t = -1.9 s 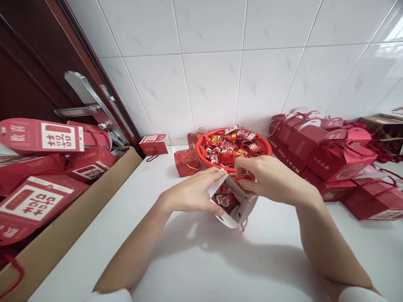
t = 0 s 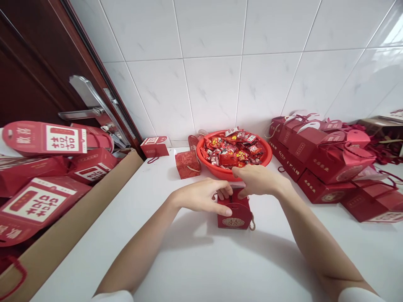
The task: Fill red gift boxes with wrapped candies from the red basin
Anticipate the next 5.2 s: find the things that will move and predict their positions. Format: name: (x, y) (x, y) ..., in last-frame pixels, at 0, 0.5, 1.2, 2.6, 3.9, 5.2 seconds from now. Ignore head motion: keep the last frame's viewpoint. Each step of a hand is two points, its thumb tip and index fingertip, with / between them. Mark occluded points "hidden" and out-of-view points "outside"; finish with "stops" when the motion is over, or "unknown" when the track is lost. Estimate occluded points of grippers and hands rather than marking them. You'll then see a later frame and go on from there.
small red gift box with twine handle: (233, 210) (234, 209) (238, 198) hidden hidden (383, 155)
left hand: (232, 213)/(231, 198) (229, 201)/(228, 188) (232, 193)/(231, 186) (232, 186)/(240, 174) (236, 194)/(242, 190) unknown
right hand: (241, 195)/(239, 183) (245, 199)/(256, 199) (251, 170)/(256, 176) unknown

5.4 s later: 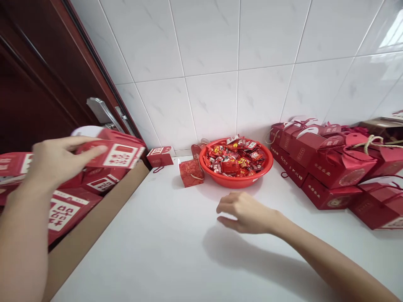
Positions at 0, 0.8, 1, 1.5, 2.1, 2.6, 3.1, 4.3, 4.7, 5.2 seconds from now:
red gift box with white label and red cords: (110, 153) (241, 206) (240, 206) (237, 214) (237, 216) (239, 220) (239, 212) stops
left hand: (105, 144)/(98, 144) (248, 218)/(245, 215) (247, 219)/(244, 215) (235, 202)/(229, 215) (233, 232)/(227, 200) (233, 238)/(229, 206) (235, 211)/(230, 186) (235, 178)/(228, 175) (239, 164)/(229, 165) (235, 156)/(234, 153)
right hand: (220, 219)/(223, 219) (233, 196)/(226, 201) (233, 194)/(231, 202) (234, 198)/(241, 203) (261, 223)/(248, 200) (260, 228)/(249, 199) (255, 187)/(251, 180) (241, 170)/(243, 172) (240, 155)/(247, 160) (239, 155)/(245, 159)

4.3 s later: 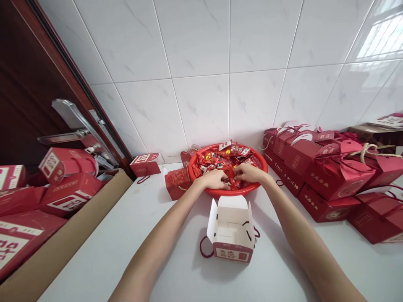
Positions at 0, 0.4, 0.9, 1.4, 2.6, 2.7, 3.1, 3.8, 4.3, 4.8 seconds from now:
handful of wrapped candies: hidden hidden hidden hidden (242, 160) (243, 160) (243, 160) (245, 158) (238, 165) (237, 166)
left hand: (228, 190)/(220, 187) (232, 174)/(221, 175) (228, 165)/(227, 162) (233, 191)/(234, 189) (228, 165)/(230, 164) (228, 163)/(229, 161) (229, 163)/(232, 158) (230, 161)/(230, 160) (230, 161)/(229, 161) (225, 160)/(226, 160)
right hand: (235, 179)/(237, 182) (233, 164)/(241, 169) (231, 164)/(239, 168) (236, 156)/(245, 162) (239, 152)/(243, 160) (239, 153)/(244, 161) (240, 150)/(241, 157) (240, 151)/(241, 155) (228, 159)/(236, 164) (233, 165)/(233, 162)

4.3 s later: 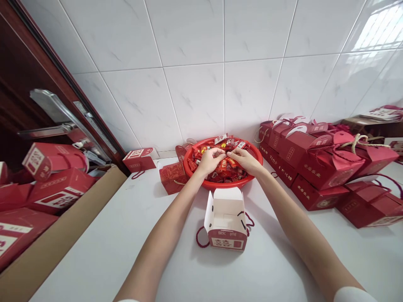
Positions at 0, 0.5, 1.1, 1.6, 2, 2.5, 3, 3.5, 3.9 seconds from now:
handful of wrapped candies: (234, 158) (232, 159) (232, 159) (239, 158) (239, 158) (241, 156) (244, 155) stops
left hand: (226, 155)/(225, 155) (220, 153)/(221, 154) (225, 150)/(224, 149) (211, 176)/(212, 170) (210, 159)/(211, 155) (201, 151)/(203, 148) (211, 157)/(213, 154) (220, 145)/(223, 138) (216, 138)/(221, 135)
right hand: (223, 153)/(232, 157) (229, 158)/(229, 155) (224, 159)/(229, 155) (230, 153)/(235, 151) (230, 152)/(234, 150) (235, 147)/(237, 145) (239, 144)/(243, 144) stops

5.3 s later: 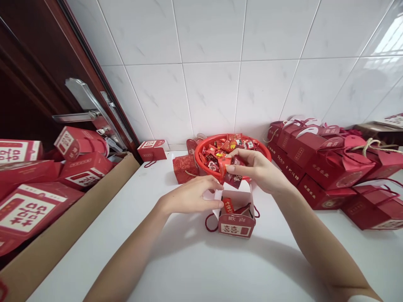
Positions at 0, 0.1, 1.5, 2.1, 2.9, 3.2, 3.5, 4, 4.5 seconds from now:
red gift box with white label and red cords: (236, 214) (236, 215) (235, 215) (238, 223) (237, 211) (237, 208) (242, 210) (267, 200) (359, 216)
handful of wrapped candies: (232, 175) (237, 185) hidden hidden hidden hidden hidden hidden hidden
left hand: (224, 204)/(226, 193) (224, 207)/(226, 196) (234, 207)/(228, 193) (237, 218)/(231, 213) (236, 206)/(228, 200) (237, 202)/(233, 191) (241, 204)/(245, 171) (230, 197)/(234, 169) (227, 183)/(228, 174)
right hand: (226, 171)/(227, 168) (226, 185)/(225, 182) (251, 197)/(251, 197) (252, 208)/(256, 209) (252, 203)/(250, 192) (245, 184)/(245, 176) (232, 198)/(243, 195) (279, 158)/(281, 177) (385, 184)/(382, 195)

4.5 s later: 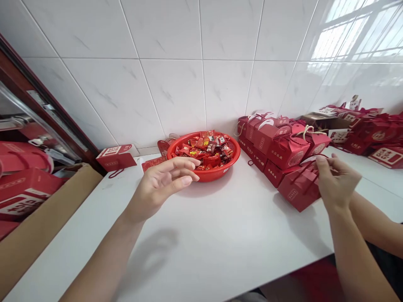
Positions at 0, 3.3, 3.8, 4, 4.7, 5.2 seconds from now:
red gift box with white label and red cords: outside outside (89, 225) (133, 212) (150, 212) (181, 205)
red gift box with cartoon couple: hidden hidden (59, 195) (112, 173) (134, 171) (111, 200)
right hand: (314, 159)/(314, 167) (236, 195)/(234, 197) (231, 200)/(229, 203) (232, 199)/(229, 202) (166, 207)/(154, 194) (190, 189)/(195, 191)

